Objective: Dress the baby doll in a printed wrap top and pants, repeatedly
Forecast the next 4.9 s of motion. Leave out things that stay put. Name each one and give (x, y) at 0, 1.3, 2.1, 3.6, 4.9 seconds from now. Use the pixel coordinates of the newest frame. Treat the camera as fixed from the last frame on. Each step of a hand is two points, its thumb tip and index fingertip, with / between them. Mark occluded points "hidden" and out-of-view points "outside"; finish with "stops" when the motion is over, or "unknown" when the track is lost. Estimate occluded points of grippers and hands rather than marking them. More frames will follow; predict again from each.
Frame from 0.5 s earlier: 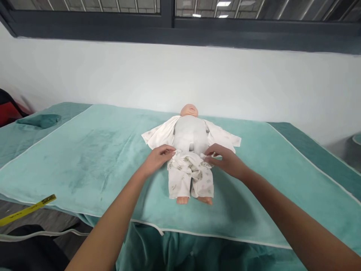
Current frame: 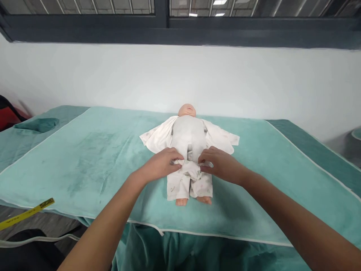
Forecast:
baby doll: (188, 141) (190, 141) (188, 135) (191, 130) (189, 135)
white printed baby pants: (190, 178) (193, 168) (190, 161) stops
left hand: (182, 165)/(185, 164) (180, 142)/(177, 143) (179, 121)/(178, 124) (180, 131)/(176, 131) (174, 118)/(175, 123)
right hand: (201, 168)/(201, 167) (207, 142)/(199, 137) (197, 121)/(197, 121) (202, 132)/(199, 129) (202, 120)/(203, 124)

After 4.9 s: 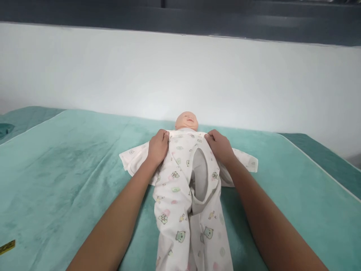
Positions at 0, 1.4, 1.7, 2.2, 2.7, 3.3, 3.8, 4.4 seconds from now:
left hand: (168, 134)/(169, 140) (174, 162)/(174, 153) (176, 160)/(176, 152) (175, 156)/(172, 150) (177, 157)/(177, 151) (173, 150)/(170, 149) (174, 154)/(170, 148) (157, 177)/(159, 168)
right hand: (207, 137)/(208, 142) (207, 156)/(200, 151) (205, 153)/(205, 151) (204, 150)/(206, 152) (203, 154)/(201, 147) (201, 153)/(199, 153) (202, 153)/(203, 155) (224, 210)/(219, 190)

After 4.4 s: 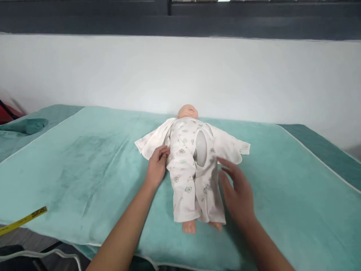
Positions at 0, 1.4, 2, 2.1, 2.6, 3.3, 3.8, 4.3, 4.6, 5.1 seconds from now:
white printed baby wrap top: (191, 139) (191, 139) (191, 139) (191, 139) (191, 139) (191, 139) (191, 139) (192, 142) (191, 143) (191, 147)
white printed baby pants: (195, 172) (195, 180) (201, 197) (198, 193) (196, 191) (196, 178) (192, 173) (194, 177) (190, 178) (190, 190)
left hand: (168, 155)/(169, 149) (202, 238)/(206, 225) (206, 270)/outside (199, 270)/outside (172, 228)/(174, 239) (179, 160)/(179, 161) (178, 161)/(181, 159) (180, 162)/(180, 156) (176, 159)/(176, 160) (166, 179)/(167, 184)
right hand: (219, 175)/(216, 162) (216, 225)/(212, 221) (237, 267)/outside outside (228, 211)/(224, 214) (201, 167)/(196, 162) (198, 159)/(196, 158) (203, 172)/(201, 168) (199, 171)/(196, 164) (203, 184)/(201, 187)

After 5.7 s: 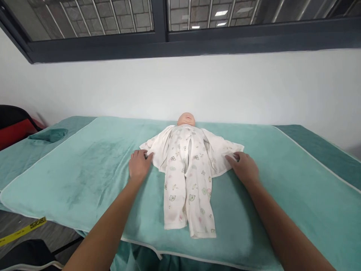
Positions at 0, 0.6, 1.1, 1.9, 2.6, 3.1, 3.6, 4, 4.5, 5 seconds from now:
white printed baby wrap top: (188, 149) (183, 146) (182, 146) (184, 146) stops
left hand: (150, 154)/(146, 153) (145, 155)/(144, 151) (145, 153)/(146, 154) (193, 156)/(195, 159) (184, 125)/(189, 122) (184, 125)/(186, 128) (188, 123)/(188, 125) (187, 124)/(188, 124) stops
right hand: (229, 158)/(234, 156) (193, 158)/(194, 158) (183, 153)/(180, 149) (186, 135)/(185, 127) (193, 130)/(194, 132) (190, 123)/(190, 126) (191, 123)/(190, 125) (189, 127)/(187, 126) (190, 126)/(188, 125) (186, 130)/(183, 130)

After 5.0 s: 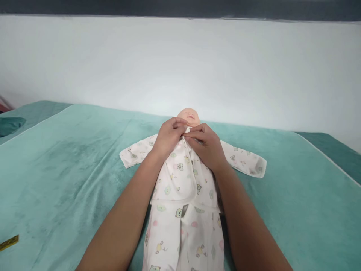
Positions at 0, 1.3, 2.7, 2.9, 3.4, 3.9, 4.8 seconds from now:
left hand: (187, 130)/(188, 125) (188, 134)/(188, 136) (184, 142)/(191, 142) (184, 144)/(187, 146) (188, 145)/(189, 147) stops
right hand: (189, 139)/(183, 138) (195, 139)/(191, 139) (192, 149)/(202, 153) (192, 152)/(202, 155) (196, 146)/(198, 152) (195, 145)/(196, 150) (193, 147)/(192, 144)

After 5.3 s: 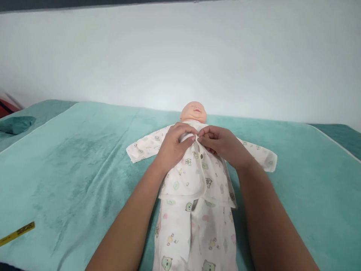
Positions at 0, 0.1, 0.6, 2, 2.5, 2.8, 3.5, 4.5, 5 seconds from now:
left hand: (193, 137)/(198, 136) (191, 139)/(197, 141) (198, 141)/(200, 135) (198, 156)/(194, 157) (203, 154)/(200, 156) (204, 155)/(199, 157) (203, 156)/(199, 155) (153, 153)/(156, 138) (125, 157)/(128, 149)
right hand: (199, 141)/(199, 141) (199, 139)/(200, 141) (202, 135)/(211, 144) (202, 159)/(210, 168) (206, 149)/(207, 162) (208, 149)/(207, 163) (201, 159)/(204, 159) (221, 151)/(220, 137) (263, 163)/(267, 157)

